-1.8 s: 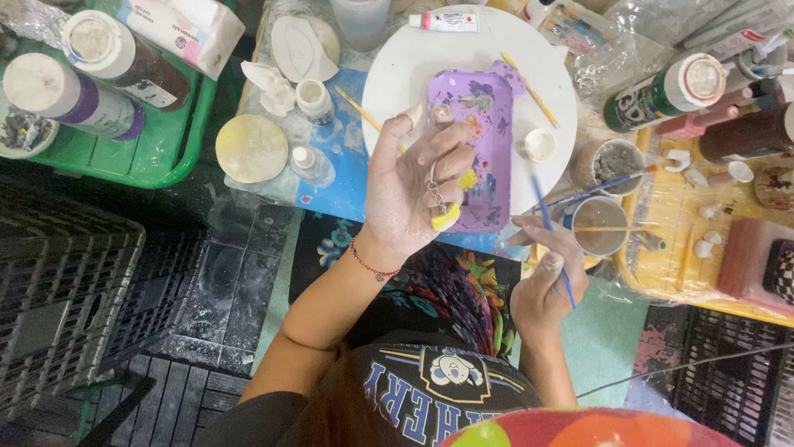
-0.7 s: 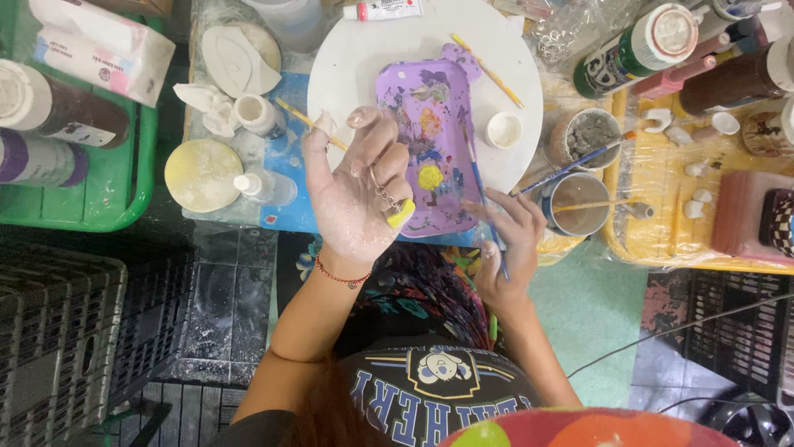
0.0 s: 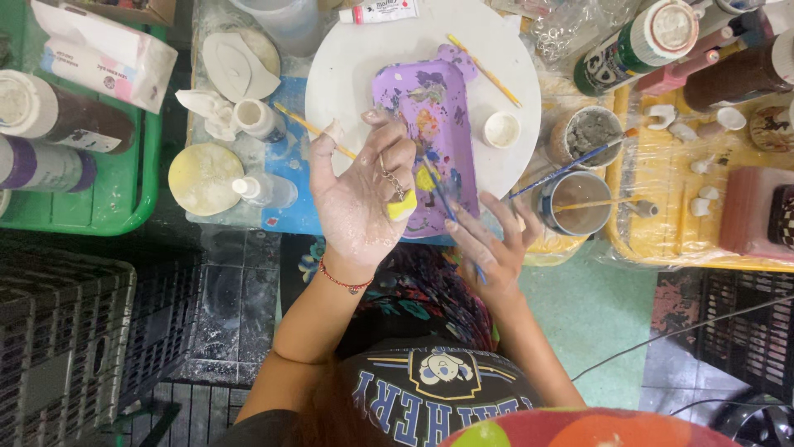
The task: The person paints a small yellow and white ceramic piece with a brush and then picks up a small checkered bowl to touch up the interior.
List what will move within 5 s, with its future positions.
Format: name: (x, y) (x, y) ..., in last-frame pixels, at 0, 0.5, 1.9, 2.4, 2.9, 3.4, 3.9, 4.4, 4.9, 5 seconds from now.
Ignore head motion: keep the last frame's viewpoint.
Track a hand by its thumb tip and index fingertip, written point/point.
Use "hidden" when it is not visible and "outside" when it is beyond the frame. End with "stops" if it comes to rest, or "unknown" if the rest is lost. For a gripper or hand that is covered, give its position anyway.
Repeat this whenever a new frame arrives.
small yellow and white ceramic keychain charm: (401, 206) (385, 199) hidden hidden hidden hidden (646, 201) stops
blue-handled paintbrush: (449, 211) (475, 198) hidden hidden (457, 221) stops
small checkered bowl with blue interior: hidden hidden outside outside outside outside outside (782, 231) (588, 133) (499, 136)
left hand: (331, 125)/(365, 123) (310, 125)/(343, 117) (632, 216)/(662, 176) (738, 176)/(766, 175) (706, 170)/(729, 169) (761, 192)/(775, 187) (785, 192)/(770, 166) (706, 163)/(750, 189) (546, 97)/(595, 106) (445, 113)/(482, 98)
right hand: (466, 233)/(453, 222) (455, 227)/(449, 203) (577, 261)/(609, 251) (670, 193)/(773, 169) (674, 173)/(732, 156) (793, 217)/outside (793, 194)/outside (670, 235)/outside (620, 235)/(641, 191) (528, 239)/(532, 218)

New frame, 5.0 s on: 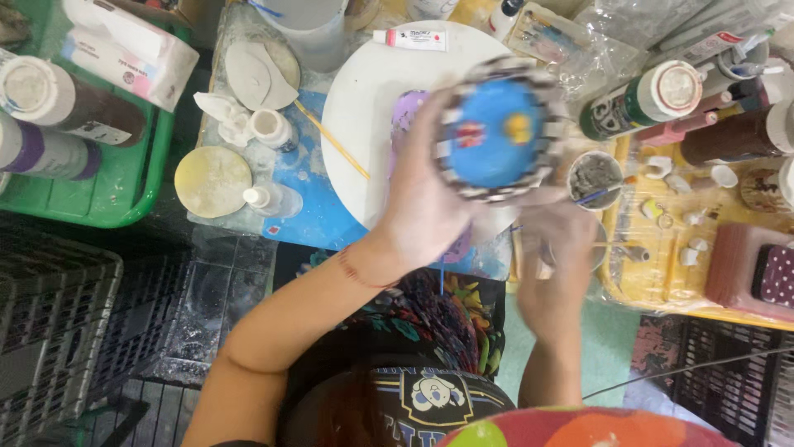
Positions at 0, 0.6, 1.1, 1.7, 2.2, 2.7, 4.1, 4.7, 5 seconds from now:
blue-handled paintbrush: (443, 271) (484, 272) (506, 255) (536, 270) (580, 188) (532, 150) (551, 144) (535, 150) (549, 149)
small checkered bowl with blue interior: (495, 132) (361, 169) (360, 166) (363, 185) (347, 205) (343, 188) (365, 182) stops
left hand: (436, 105)/(477, 87) (310, 150)/(364, 121) (307, 161)/(361, 124) (315, 192)/(381, 131) (278, 246)/(389, 146) (283, 228)/(384, 140) (340, 221)/(387, 140) (345, 228)/(390, 141) (342, 231)/(391, 139)
right hand: (524, 240)/(528, 218) (481, 306)/(493, 299) (534, 278)/(532, 264) (581, 293)/(580, 275) (637, 179)/(613, 187) (573, 151)/(542, 131) (578, 148)/(569, 125) (551, 161)/(532, 144) (569, 153)/(552, 127)

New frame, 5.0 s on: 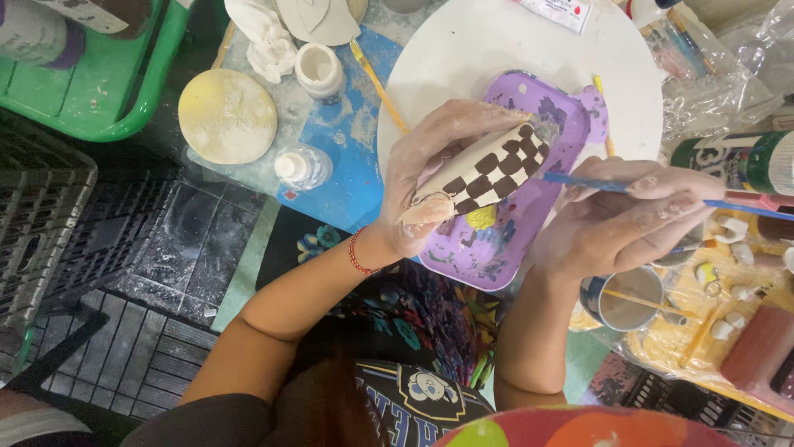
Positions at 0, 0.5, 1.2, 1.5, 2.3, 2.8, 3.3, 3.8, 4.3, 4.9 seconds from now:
blue-handled paintbrush: (658, 192) (660, 193) (662, 193) (664, 201) (658, 200) (655, 205) (663, 204) (664, 202) (689, 220) (583, 298)
small checkered bowl with blue interior: (490, 170) (489, 170) (489, 171) (489, 171) (489, 172) (488, 171) (477, 166) (465, 160) (473, 168) (474, 146)
left hand: (434, 213)/(506, 118) (439, 209)/(510, 118) (438, 206)/(507, 122) (430, 205)/(506, 126) (433, 206)/(504, 127) (434, 200)/(511, 116) (401, 176)/(502, 125) (391, 154)/(484, 101) (398, 159)/(490, 116) (409, 197)/(465, 163)
right hand: (677, 204)/(664, 169) (670, 203)/(641, 182) (680, 200)/(665, 166) (683, 210)/(653, 183) (661, 215)/(657, 184) (665, 219)/(635, 199) (660, 214)/(628, 192) (692, 223)/(694, 188) (676, 181)/(764, 228) (598, 300)/(598, 291)

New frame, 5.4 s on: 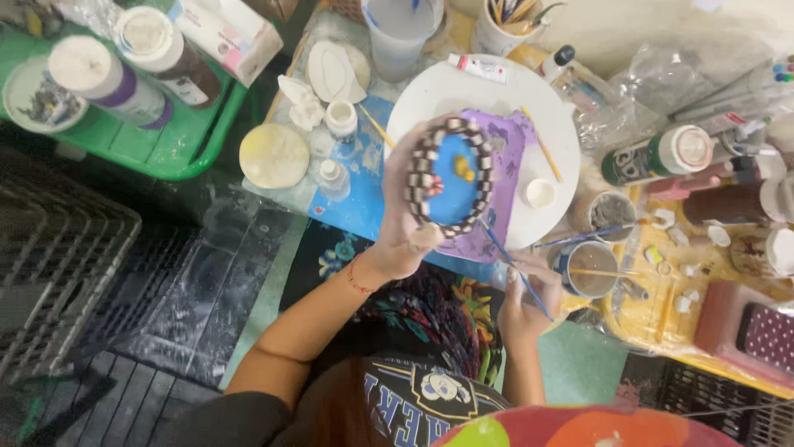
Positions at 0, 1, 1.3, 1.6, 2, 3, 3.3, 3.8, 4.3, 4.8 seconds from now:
blue-handled paintbrush: (511, 263) (503, 287) (489, 249) stops
small checkered bowl with blue interior: (449, 176) (448, 263) (472, 300) (483, 326) (479, 328) (479, 325) (482, 329) (471, 314) (476, 318) (481, 317)
left hand: (440, 236)/(416, 139) (423, 342)/(417, 211) (438, 382)/(448, 259) (437, 404)/(473, 300) (436, 408)/(471, 308) (437, 407)/(470, 313) (433, 402)/(473, 315) (409, 392)/(453, 253) (438, 408)/(452, 268) (464, 409)/(456, 282)
right hand: (514, 265)/(524, 264) (505, 280)/(514, 257) (574, 286)/(589, 287) (534, 302)/(548, 299) (512, 297)/(530, 295) (511, 295)/(529, 296) (514, 296)/(530, 298) (501, 313)/(524, 304) (498, 308)/(530, 308) (503, 298)/(529, 310)

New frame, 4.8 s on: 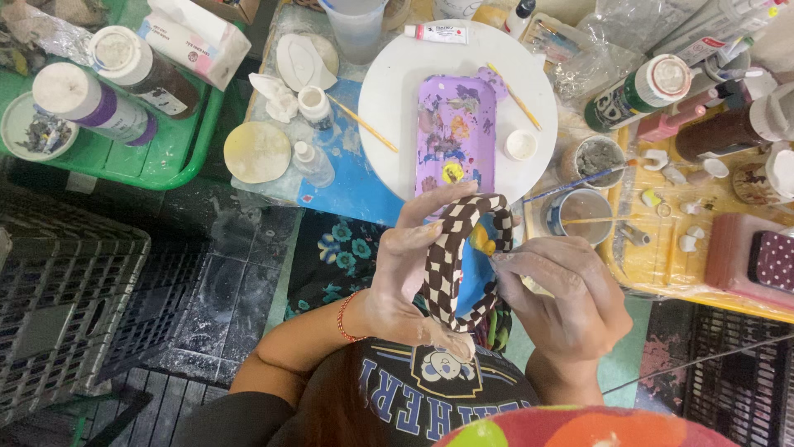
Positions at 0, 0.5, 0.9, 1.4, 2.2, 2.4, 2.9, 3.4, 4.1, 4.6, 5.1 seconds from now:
small checkered bowl with blue interior: (468, 262) (468, 267) (468, 269) (466, 264) (485, 258) (483, 270) (470, 262) (476, 255) (481, 264) (475, 255) (479, 253)
left hand: (464, 358)/(435, 226) (467, 369)/(432, 236) (459, 367)/(432, 225) (441, 364)/(428, 214) (469, 353)/(458, 217) (488, 360)/(455, 247) (493, 354)/(430, 235) (505, 343)/(438, 228) (507, 353)/(444, 240) (485, 345)/(435, 218) (490, 341)/(440, 213)
right hand: (496, 248)/(519, 253) (494, 256)/(519, 255) (492, 259)/(520, 257) (514, 272)/(538, 268) (524, 288)/(541, 279) (509, 271)/(532, 260) (496, 257)/(511, 244) (501, 249)/(510, 239) (502, 257)/(518, 244) (501, 260)/(522, 243) (502, 263)/(522, 232)

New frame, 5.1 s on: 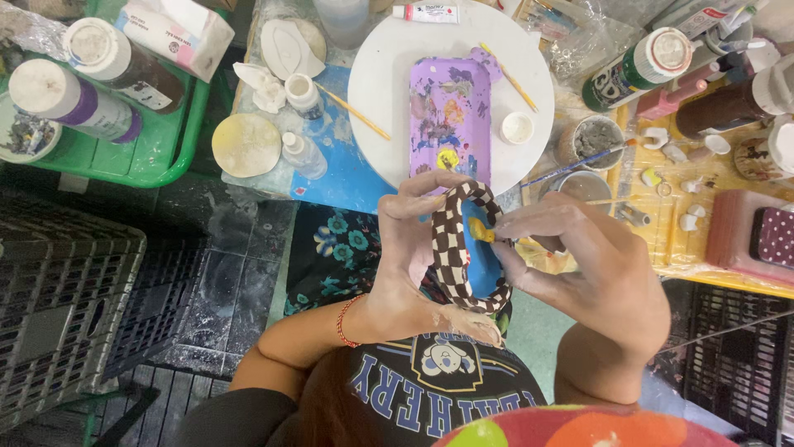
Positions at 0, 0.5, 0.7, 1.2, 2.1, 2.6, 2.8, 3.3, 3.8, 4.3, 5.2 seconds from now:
small checkered bowl with blue interior: (473, 246) (467, 240) (461, 240) (473, 269) (479, 271) (480, 269) (481, 270) (476, 261) (479, 262) (482, 266) (479, 253)
left hand: (485, 334)/(431, 206) (475, 323)/(443, 193) (472, 297)/(447, 182) (466, 271)/(484, 211) (476, 261)/(493, 217) (475, 249)/(496, 216) (468, 249)/(494, 216) (456, 275)/(485, 209) (479, 274)/(490, 208) (485, 274)/(496, 209) (463, 295)/(474, 198)
right hand: (497, 255)/(516, 223) (528, 274)/(498, 240) (513, 270)/(499, 243) (507, 297)/(492, 277) (513, 299)/(495, 283) (542, 293)/(493, 276) (543, 293)/(495, 277) (515, 286)/(499, 265) (515, 292)/(499, 269) (518, 293)/(508, 267) (518, 283)/(520, 256)

